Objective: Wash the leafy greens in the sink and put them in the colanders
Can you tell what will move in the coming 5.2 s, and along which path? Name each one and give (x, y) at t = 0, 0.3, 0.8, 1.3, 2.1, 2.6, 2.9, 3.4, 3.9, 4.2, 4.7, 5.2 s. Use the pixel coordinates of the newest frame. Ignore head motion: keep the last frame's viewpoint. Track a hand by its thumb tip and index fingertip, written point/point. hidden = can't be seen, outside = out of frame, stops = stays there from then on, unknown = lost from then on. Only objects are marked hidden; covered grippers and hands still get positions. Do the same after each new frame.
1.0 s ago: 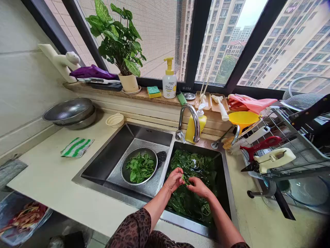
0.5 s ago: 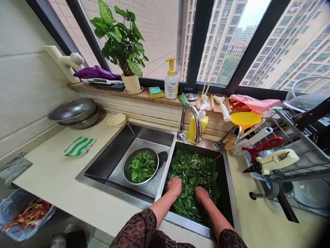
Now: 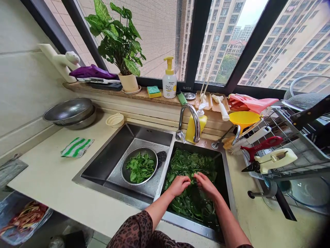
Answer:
bunch of leafy greens: (193, 180) (190, 181) (191, 185) (196, 180) (197, 168) (195, 169) (198, 173) (196, 175) (190, 182) (200, 176) (197, 173) (197, 176)
left hand: (189, 182)/(192, 184) (190, 183)/(191, 184) (180, 175)/(181, 175) (183, 175)/(185, 172) (190, 169)/(186, 167) (188, 168)/(187, 162) (193, 176)/(191, 176) (185, 181)/(187, 178) (184, 185)/(186, 182) (186, 182)/(188, 180) (198, 184)/(195, 176) (190, 177)/(189, 174)
right hand: (194, 176)/(194, 178) (188, 180)/(193, 185) (198, 186)/(196, 186) (199, 179)/(201, 184) (199, 177)/(197, 179) (196, 179)/(193, 182) (197, 178)/(196, 184) (198, 175)/(197, 178) (194, 184)/(195, 188) (200, 175)/(202, 180) (201, 178)/(200, 180) (201, 176)/(200, 176)

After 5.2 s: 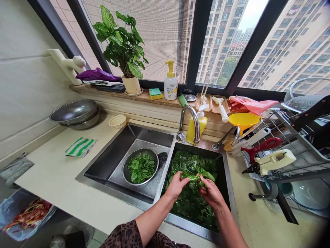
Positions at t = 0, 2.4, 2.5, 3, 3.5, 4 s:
bunch of leafy greens: (197, 177) (142, 164) (142, 166) hidden hidden hidden
bunch of leafy greens: hidden hidden hidden (189, 192) (198, 183) (185, 182)
left hand: (190, 177)/(189, 174) (144, 157)/(138, 152) (143, 155)/(137, 151) (187, 201)/(189, 183) (183, 183)/(184, 183) (180, 169)/(180, 172)
right hand: (201, 177)/(200, 177) (188, 188)/(185, 182) (184, 192)/(182, 183) (191, 197)/(191, 197) (202, 190)/(200, 184) (189, 184)/(187, 182)

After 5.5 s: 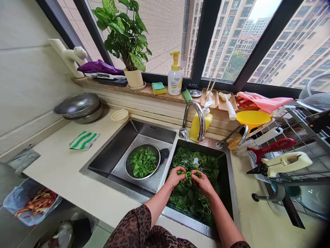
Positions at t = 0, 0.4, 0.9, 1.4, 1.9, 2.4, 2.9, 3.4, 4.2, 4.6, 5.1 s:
bunch of leafy greens: (188, 176) (191, 178) (189, 185) (191, 185) (196, 172) (190, 173) (196, 182) (195, 182) (193, 184) (199, 177) (200, 176)
left hand: (187, 175)/(185, 172) (182, 176)/(186, 175) (181, 186)/(182, 186) (184, 191)/(186, 189) (191, 173)/(190, 173) (191, 170)/(188, 174) (196, 184)/(194, 169) (196, 182)/(192, 178) (187, 180)/(189, 178) (198, 182)/(198, 182) (184, 180)/(187, 175)
right hand: (192, 174)/(193, 173) (198, 173)/(198, 173) (196, 184)/(194, 185) (195, 180)/(195, 183) (210, 174)/(207, 176) (193, 181)/(196, 182) (199, 185)/(201, 194) (197, 184)/(193, 190) (199, 187)/(197, 185) (195, 178)/(198, 182) (205, 176)/(204, 175)

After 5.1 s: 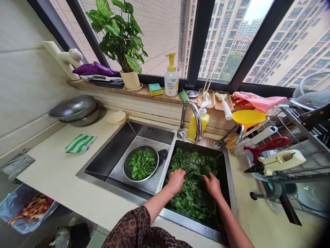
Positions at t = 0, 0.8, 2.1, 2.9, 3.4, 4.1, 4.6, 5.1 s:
bunch of leafy greens: (199, 176) (196, 174) (193, 179) (171, 162) (141, 157) hidden hidden hidden
bunch of leafy greens: hidden hidden hidden hidden hidden (190, 184) (193, 180) (185, 179)
left hand: (183, 181)/(186, 175) (194, 174)/(192, 173) (185, 172)/(186, 172) (175, 168)/(174, 162) (145, 149)/(137, 149) (184, 189)/(186, 175) (186, 174)/(186, 175) (188, 180)/(186, 180)
right hand: (203, 176)/(202, 175) (197, 180)/(196, 175) (204, 179)/(200, 177) (202, 169)/(198, 166) (191, 177)/(190, 177) (195, 185)/(192, 183) (205, 177)/(206, 182) (189, 179)/(189, 182)

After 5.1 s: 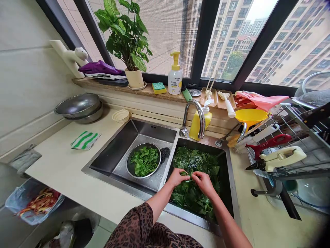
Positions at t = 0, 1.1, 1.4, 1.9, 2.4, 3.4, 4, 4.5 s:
bunch of leafy greens: (188, 176) (189, 173) (191, 175) (192, 186) (192, 177) (188, 171) (189, 174) (191, 185)
left hand: (191, 176)/(188, 176) (188, 174)/(187, 168) (190, 174)/(189, 171) (186, 194)/(188, 183) (187, 170)/(184, 168) (184, 167)/(185, 164) (183, 172)/(183, 169) (190, 177)/(187, 176)
right hand: (192, 175)/(192, 179) (196, 171)/(194, 173) (193, 172)/(193, 172) (199, 186)/(197, 183) (201, 177)/(202, 181) (192, 175)/(191, 179) (195, 174)/(196, 180) (197, 184)/(197, 186)

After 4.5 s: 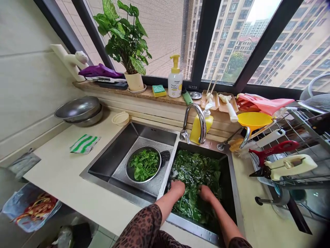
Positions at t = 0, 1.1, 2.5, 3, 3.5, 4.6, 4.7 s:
bunch of leafy greens: (192, 191) (193, 178) (195, 190) (200, 175) (186, 170) (143, 164) (143, 164)
left hand: (191, 182)/(188, 182) (187, 165)/(188, 165) (190, 183)/(188, 180) (201, 190)/(200, 179) (193, 172)/(194, 172) (138, 161)/(136, 163) (138, 161)/(136, 164)
right hand: (198, 190)/(198, 192) (199, 189)/(197, 187) (195, 189)/(195, 189) (200, 178)/(199, 184) (192, 184)/(193, 172) (210, 182)/(209, 184) (213, 182)/(211, 180)

